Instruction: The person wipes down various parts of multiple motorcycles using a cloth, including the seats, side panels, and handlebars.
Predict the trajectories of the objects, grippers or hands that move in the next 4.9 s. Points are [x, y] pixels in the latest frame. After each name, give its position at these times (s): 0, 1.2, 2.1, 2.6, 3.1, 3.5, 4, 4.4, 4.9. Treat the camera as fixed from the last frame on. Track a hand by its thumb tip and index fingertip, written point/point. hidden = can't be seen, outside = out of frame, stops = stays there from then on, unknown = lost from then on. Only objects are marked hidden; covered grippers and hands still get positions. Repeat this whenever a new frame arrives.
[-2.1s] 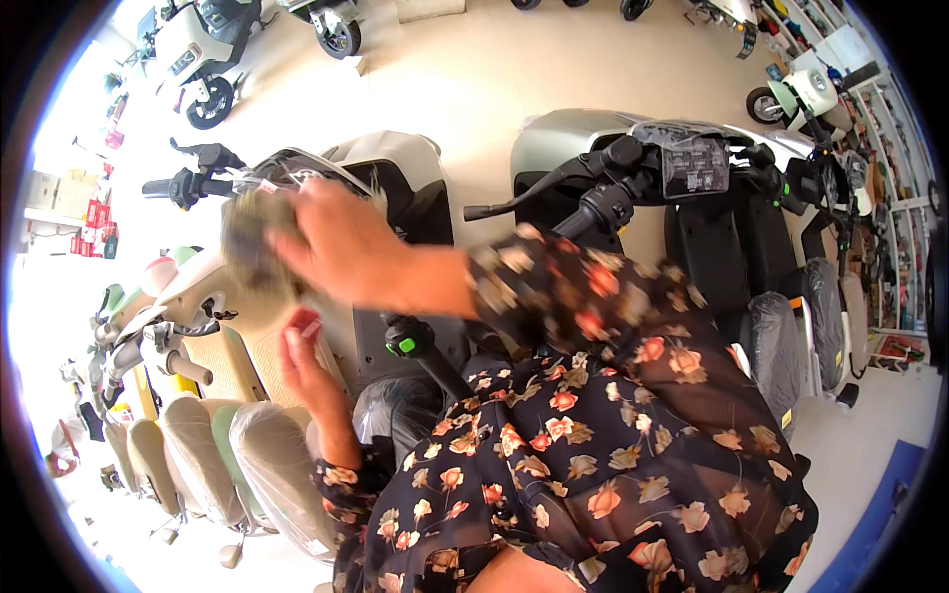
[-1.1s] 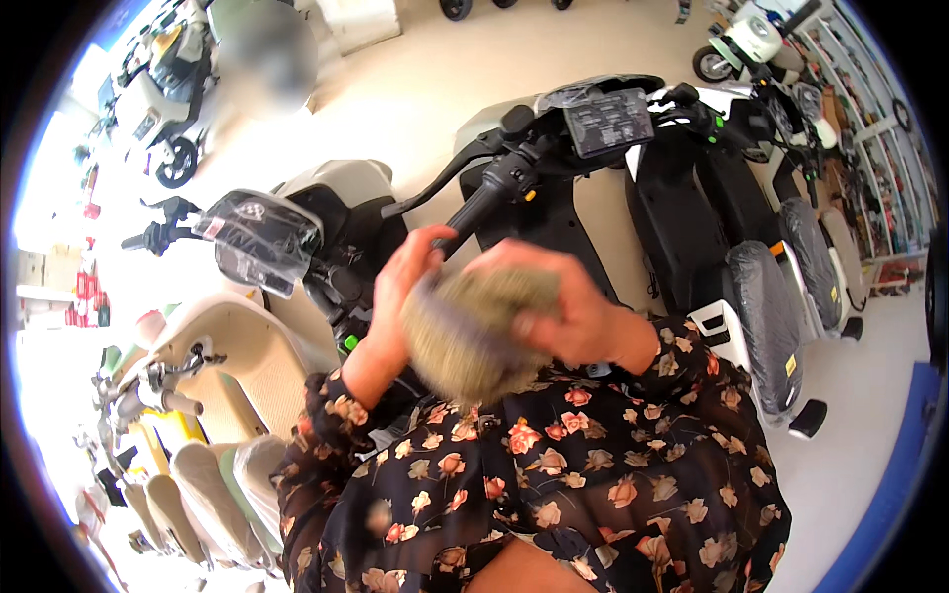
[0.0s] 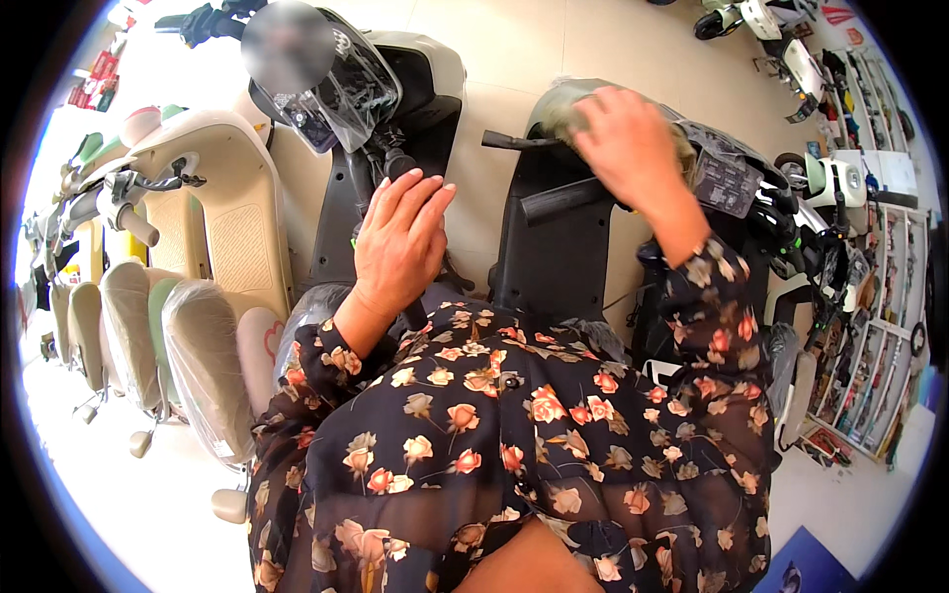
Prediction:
olive green striped cloth: [571, 113] [782, 258] [620, 100] [619, 132] [551, 165] [352, 274] [336, 290] [230, 267] [391, 138]
left hand: [431, 224]/[451, 187] [559, 150]/[536, 152] [583, 138]/[556, 138] [590, 145]/[564, 142] [486, 162]/[506, 127] [295, 282]/[343, 233] [286, 292]/[293, 248] [189, 290]/[206, 242] [366, 133]/[357, 128]
right hand: [579, 127]/[590, 106] [817, 291]/[816, 250] [627, 132]/[630, 107] [644, 149]/[638, 135] [589, 167]/[552, 152] [374, 282]/[352, 233] [340, 323]/[285, 298] [420, 224]/[399, 176] [414, 174]/[421, 138]

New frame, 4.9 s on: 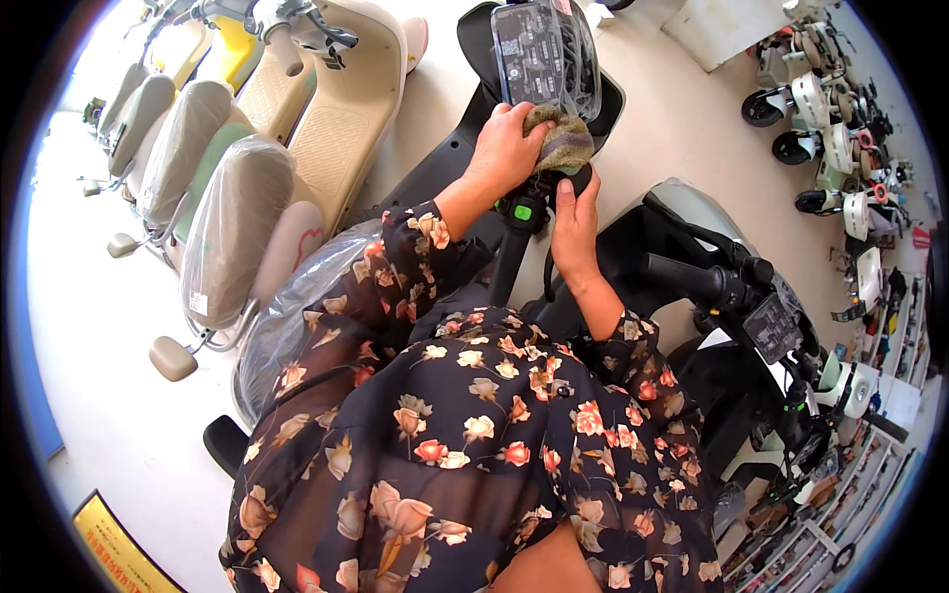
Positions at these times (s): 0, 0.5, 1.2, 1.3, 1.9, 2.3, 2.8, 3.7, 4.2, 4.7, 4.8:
olive green striped cloth: [560, 141] [486, 163] [521, 149] [523, 148] [458, 19] [490, 70] [478, 10] [461, 124] [486, 247] [481, 295] [477, 283]
left hand: [548, 123]/[537, 114] [485, 152]/[490, 158] [524, 105]/[545, 116] [526, 104]/[544, 113] [487, 38]/[489, 22] [475, 98]/[483, 82] [552, 44]/[551, 15] [432, 86]/[459, 86] [503, 233]/[520, 241] [480, 239]/[504, 262] [476, 220]/[510, 247]
right hand: [566, 180]/[582, 158] [561, 175]/[577, 152] [563, 184]/[581, 157] [564, 184]/[584, 156] [570, 193]/[586, 163] [569, 196]/[590, 164] [565, 196]/[586, 165] [578, 222]/[604, 191] [517, 280]/[527, 248] [548, 289]/[547, 264] [559, 294]/[554, 274]

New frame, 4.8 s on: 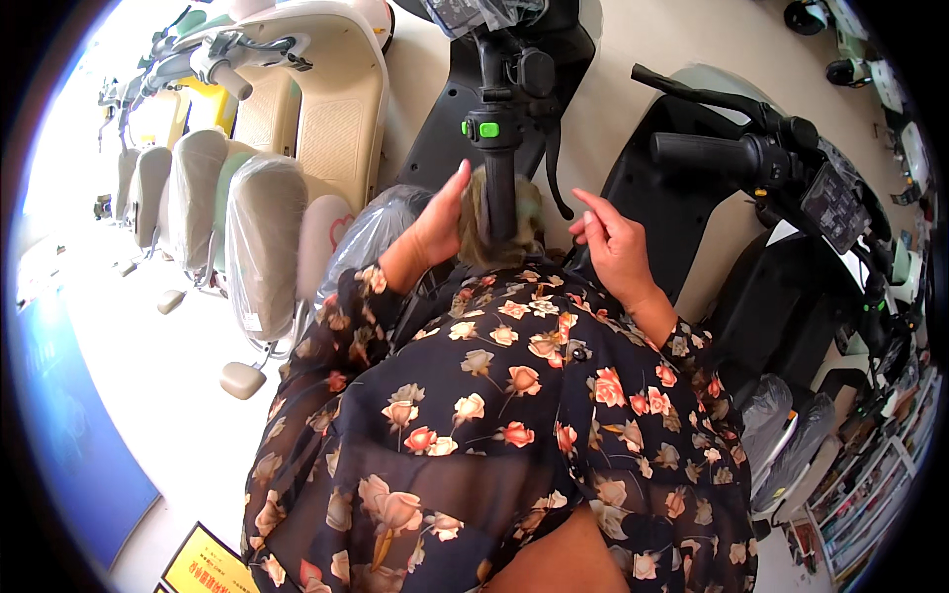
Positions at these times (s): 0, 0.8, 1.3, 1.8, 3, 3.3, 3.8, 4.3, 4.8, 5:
olive green striped cloth: [492, 225] [435, 213] [474, 130] [480, 60] [537, 176] [532, 177] [518, 182] [535, 200] [531, 216] [546, 229]
left hand: [470, 159]/[518, 177] [418, 188]/[453, 190] [469, 168]/[472, 134] [497, 112]/[490, 84] [491, 114]/[496, 77] [487, 116]/[493, 76] [473, 113]/[481, 74] [533, 231]/[523, 137] [450, 221]/[488, 171] [459, 225]/[499, 182]
right hand: [584, 215]/[572, 194] [615, 217]/[602, 203] [599, 211]/[584, 197] [579, 195]/[565, 182] [564, 123]/[582, 95] [563, 113]/[582, 98] [532, 133]/[550, 114] [533, 222]/[548, 161] [567, 248]/[578, 212] [580, 266]/[575, 213]

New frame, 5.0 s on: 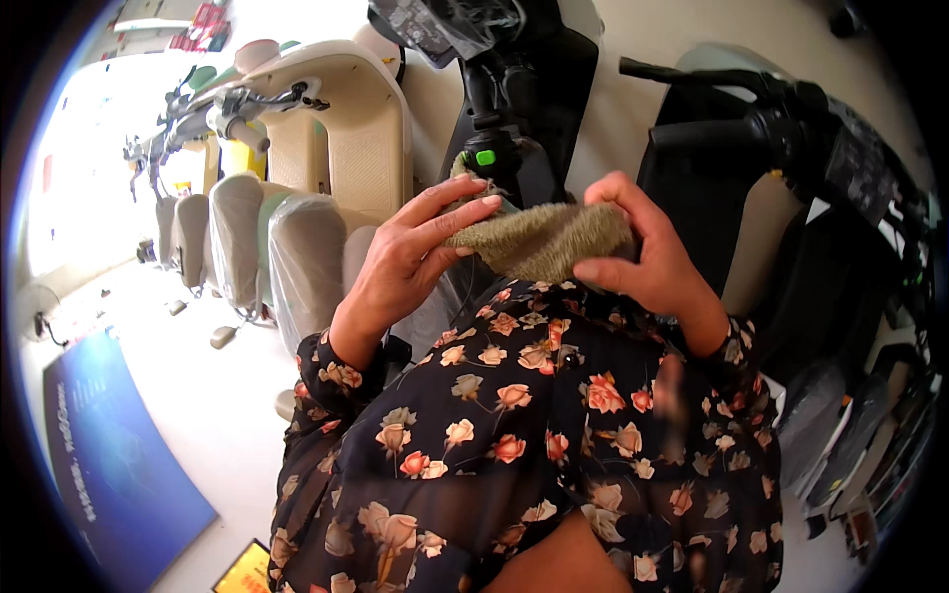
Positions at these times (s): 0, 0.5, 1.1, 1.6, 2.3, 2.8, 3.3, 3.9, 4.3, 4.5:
olive green striped cloth: [541, 239] [529, 274] [514, 256] [475, 148] [507, 159] [503, 213] [483, 184] [518, 180] [515, 183] [486, 181]
left hand: [462, 245]/[490, 200] [479, 312]/[482, 245] [450, 292]/[471, 229] [434, 140]/[431, 107] [458, 136]/[467, 120] [441, 223]/[423, 189] [435, 173]/[419, 150] [468, 141]/[455, 144] [459, 143]/[442, 151] [443, 146]/[430, 156]
right hand: [577, 271]/[567, 219] [617, 277]/[586, 233] [586, 271]/[556, 230] [569, 198]/[545, 153] [590, 208]/[558, 171] [616, 229]/[606, 210] [582, 189]/[584, 166] [587, 153]/[576, 143] [572, 156]/[566, 144] [539, 145]/[545, 136]

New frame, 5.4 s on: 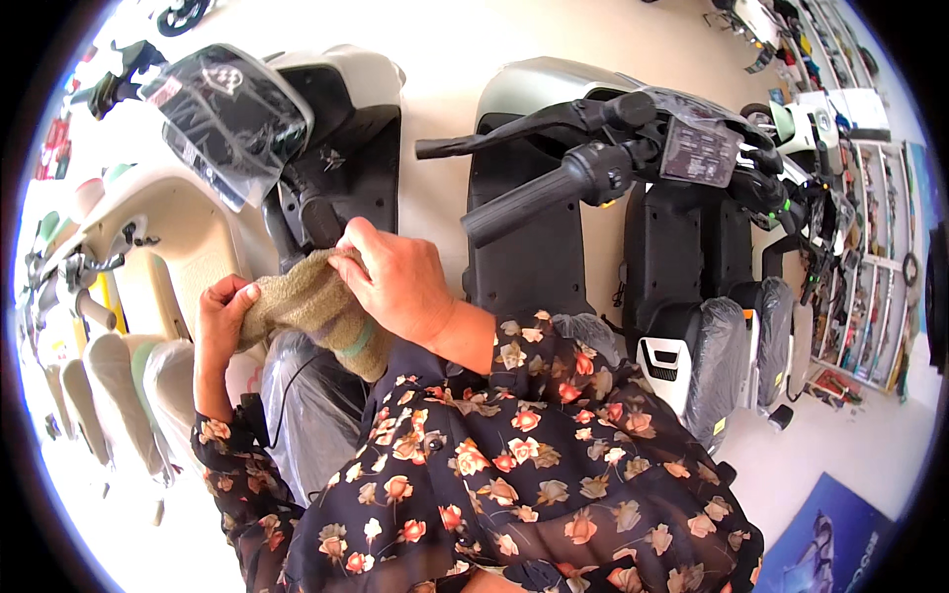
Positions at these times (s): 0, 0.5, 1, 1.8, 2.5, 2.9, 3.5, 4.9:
olive green striped cloth: [319, 304] [325, 305] [345, 342] [405, 410] [405, 441] [372, 375] [401, 365] [357, 299]
left hand: [259, 284]/[255, 298] [263, 272]/[258, 287] [290, 324]/[279, 328] [377, 412]/[374, 395] [427, 548]/[406, 519] [335, 458]/[276, 408] [320, 425]/[326, 362] [302, 266]/[317, 248]
right hand: [345, 259]/[357, 247] [352, 249]/[369, 240] [392, 340]/[396, 325] [499, 400]/[483, 380] [452, 442]/[383, 370] [463, 339]/[432, 301] [482, 360]/[452, 344] [411, 287]/[368, 265]

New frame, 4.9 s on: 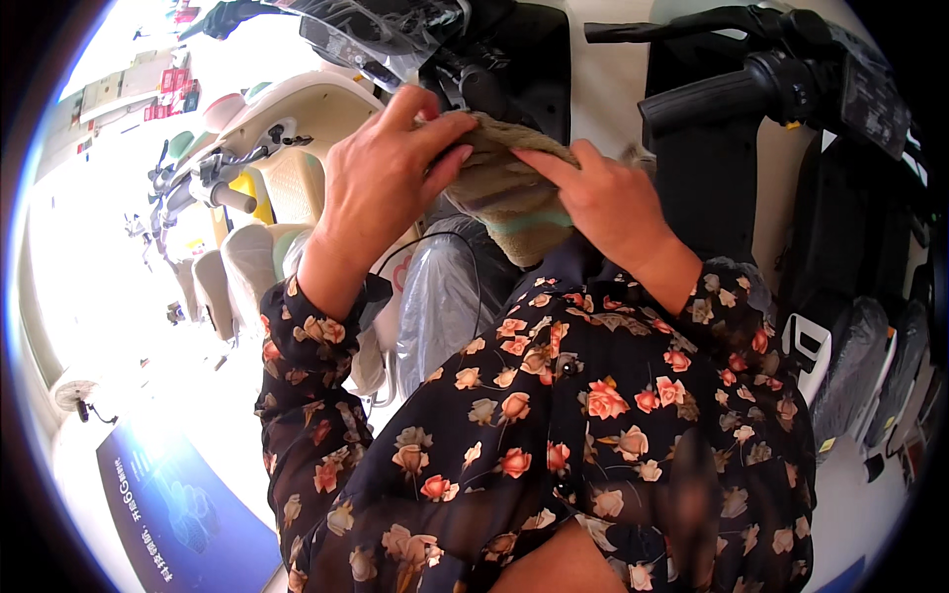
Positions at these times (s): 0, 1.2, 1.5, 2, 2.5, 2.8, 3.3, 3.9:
olive green striped cloth: [507, 185] [493, 151] [500, 152] [555, 203] [529, 183] [513, 199] [468, 102] [558, 143]
left hand: [448, 144]/[465, 126] [427, 101]/[398, 94] [430, 108]/[403, 100] [502, 202]/[477, 193] [457, 185]/[435, 178] [419, 183]/[405, 161] [402, 99]/[402, 97] [519, 172]/[528, 126]
right hand: [569, 183]/[523, 153] [569, 123]/[537, 106] [581, 143]/[547, 123] [626, 210]/[599, 191] [625, 200]/[586, 176] [616, 248]/[566, 215] [530, 64]/[490, 43] [603, 166]/[579, 142]

